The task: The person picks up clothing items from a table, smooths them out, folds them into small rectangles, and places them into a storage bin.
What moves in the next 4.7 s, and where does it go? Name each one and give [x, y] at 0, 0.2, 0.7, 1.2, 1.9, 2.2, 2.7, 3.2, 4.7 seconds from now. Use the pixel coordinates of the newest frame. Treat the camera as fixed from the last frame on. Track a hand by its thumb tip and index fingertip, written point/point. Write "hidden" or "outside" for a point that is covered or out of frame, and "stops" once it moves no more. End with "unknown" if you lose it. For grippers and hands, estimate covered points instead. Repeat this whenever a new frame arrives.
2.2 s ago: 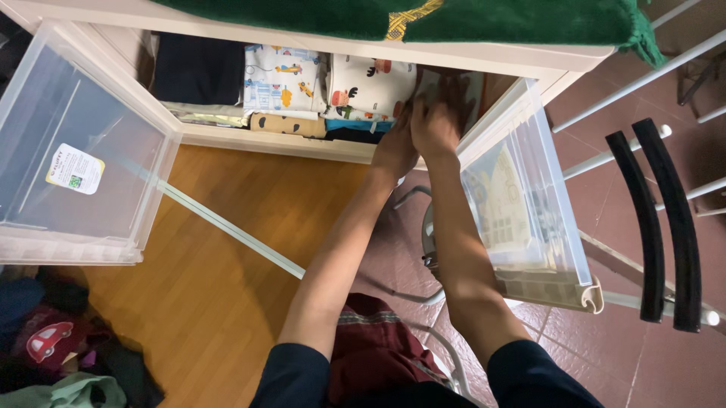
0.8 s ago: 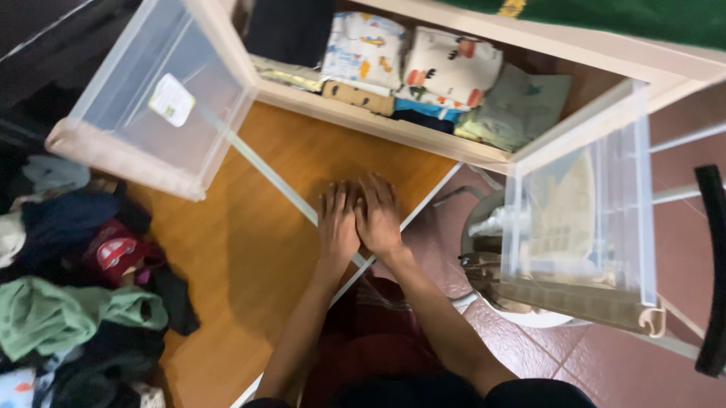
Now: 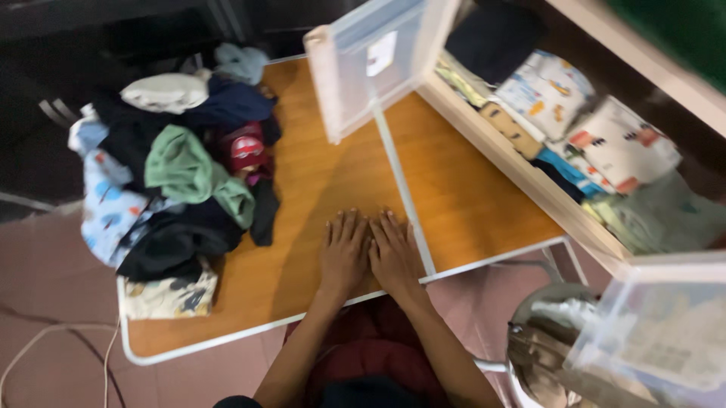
light green tank top: [191, 172] [191, 172] [191, 172] [191, 172] [191, 172] [191, 172] [210, 167] [253, 191] [362, 233]
left hand: [368, 239]/[363, 217] [353, 242]/[347, 222] [339, 252]/[328, 232] [335, 255]/[325, 232] [253, 221]/[249, 210] [226, 205]/[212, 193] [230, 201]/[225, 192] [259, 206]/[240, 193] [302, 213]/[299, 200]
right hand: [373, 242]/[376, 220] [360, 245]/[360, 223] [347, 252]/[346, 231] [344, 253]/[344, 231] [301, 227]/[297, 206] [256, 212]/[246, 189] [248, 196]/[229, 175] [277, 192]/[268, 177] [398, 215]/[402, 193]

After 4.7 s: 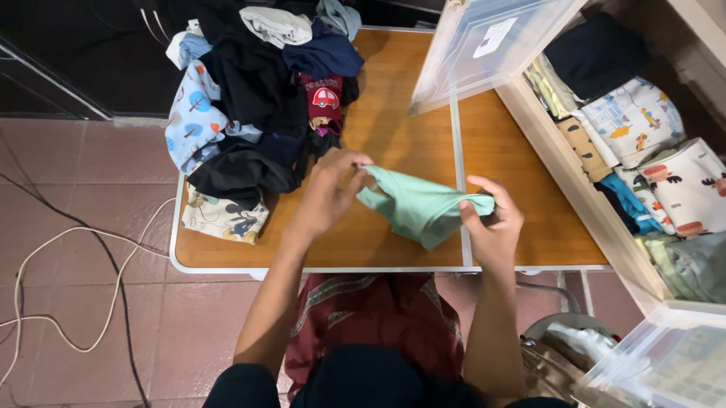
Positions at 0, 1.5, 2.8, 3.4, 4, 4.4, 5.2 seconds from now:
light green tank top: [422, 207] [432, 243] [405, 214] [402, 212] [396, 209] [396, 209] [411, 183]
left hand: [367, 173]/[369, 158] [379, 202]/[392, 190] [402, 209]/[397, 177] [377, 191]/[380, 171] [381, 145]/[378, 140] [362, 153]/[375, 135] [371, 106]/[370, 114]
right hand: [459, 199]/[469, 179] [473, 249]/[471, 245] [416, 175]/[423, 154] [436, 174]/[436, 157] [455, 153]/[452, 149] [441, 154]/[447, 140] [507, 129]/[502, 134]

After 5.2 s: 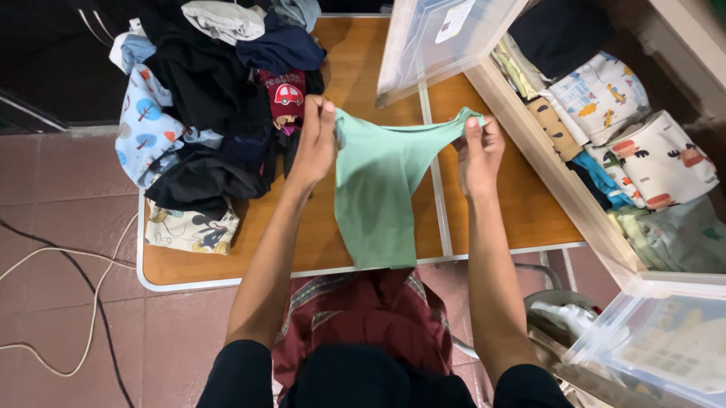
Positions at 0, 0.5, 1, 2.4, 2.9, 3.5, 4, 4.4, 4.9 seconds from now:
light green tank top: [380, 181] [392, 169] [432, 201] [380, 191] [380, 194] [376, 203] [368, 204] stops
left hand: [330, 105]/[331, 113] [357, 121]/[340, 76] [344, 173]/[341, 139] [345, 118]/[341, 93] [381, 183]/[369, 147] [358, 170]/[356, 153] [356, 121]/[355, 115] [353, 103]/[338, 109] [353, 111]/[340, 99]
right hand: [472, 118]/[467, 124] [516, 130]/[521, 111] [617, 209]/[634, 193] [435, 123]/[444, 108] [389, 163]/[405, 135] [396, 179]/[417, 148] stops

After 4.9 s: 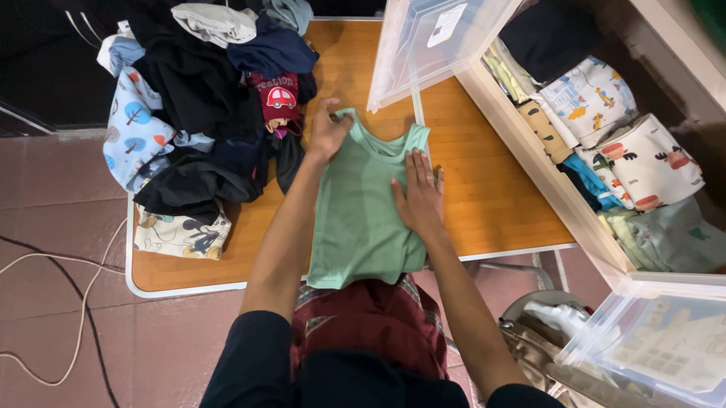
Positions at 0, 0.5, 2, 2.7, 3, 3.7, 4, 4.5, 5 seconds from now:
light green tank top: [364, 207] [374, 212] [386, 190] [376, 199] stops
left hand: [349, 115]/[336, 104] [379, 160]/[373, 142] [412, 253]/[411, 243] [359, 247]/[353, 234] [345, 250]/[343, 243] [348, 248]/[330, 246] [362, 218]/[345, 212] [368, 172]/[362, 173] [351, 177]/[346, 165]
right hand: [393, 182]/[411, 154] [414, 170]/[423, 152] [448, 113]/[459, 104] [394, 102]/[410, 104] [383, 105]/[395, 106] [395, 116]/[394, 110] [394, 125]/[393, 109] [389, 127]/[389, 119] [387, 117]/[390, 101]

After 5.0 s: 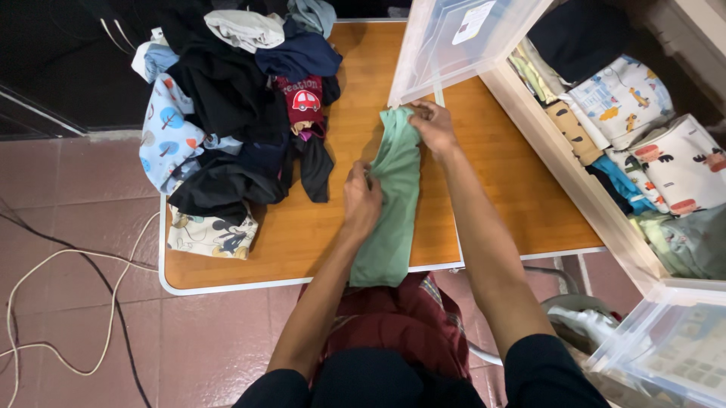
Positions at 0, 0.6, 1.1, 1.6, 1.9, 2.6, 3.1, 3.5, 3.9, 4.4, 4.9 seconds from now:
light green tank top: [392, 202] [390, 203] [391, 204] [386, 202] [384, 203] [381, 200] [387, 197] [407, 195] [406, 194] [397, 201] [398, 200]
left hand: [373, 178]/[368, 166] [375, 178]/[374, 174] [385, 180]/[376, 174] [379, 171]/[369, 164] [369, 170]/[362, 165] [352, 175]/[350, 162] [381, 163]/[377, 152] [379, 157]/[377, 149] [344, 210]/[336, 205] [340, 227]/[329, 217] [335, 214]/[327, 209]
right hand: [408, 117]/[411, 100] [419, 110]/[415, 110] [421, 105]/[424, 104] [403, 110]/[405, 98] [395, 110]/[396, 104] [386, 110]/[397, 109] [440, 113]/[442, 105] [489, 148]/[496, 142] [495, 153]/[512, 140] [395, 176]/[399, 154] [399, 173]/[402, 166]

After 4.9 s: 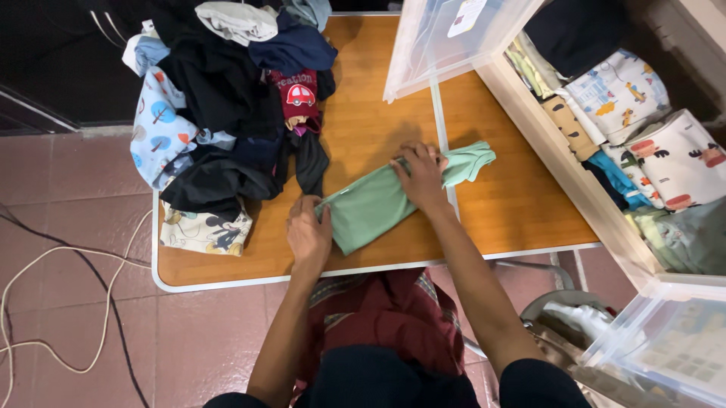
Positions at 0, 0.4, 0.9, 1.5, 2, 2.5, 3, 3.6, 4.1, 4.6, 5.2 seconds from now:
light green tank top: [391, 193] [392, 189] [399, 188] [402, 180] [404, 175] [431, 181] [436, 184] [414, 182] [406, 184] [414, 179] [412, 178]
left hand: [327, 206]/[320, 201] [330, 200]/[322, 191] [333, 201]/[324, 188] [436, 191]/[432, 168] [444, 184]/[436, 150] [460, 215]/[462, 171] [466, 190]/[458, 161] [471, 209]/[461, 163] [453, 205]/[440, 170] [418, 200]/[409, 177] [428, 187]/[419, 178]
right hand: [393, 166]/[396, 158] [423, 151]/[436, 132] [449, 159]/[468, 135] [476, 148]/[502, 134] [494, 152]/[503, 146] [533, 168]/[532, 167] [540, 183]/[542, 184] [467, 168]/[485, 155] [446, 175]/[461, 154] [428, 199]/[436, 171] [474, 179]/[477, 170]

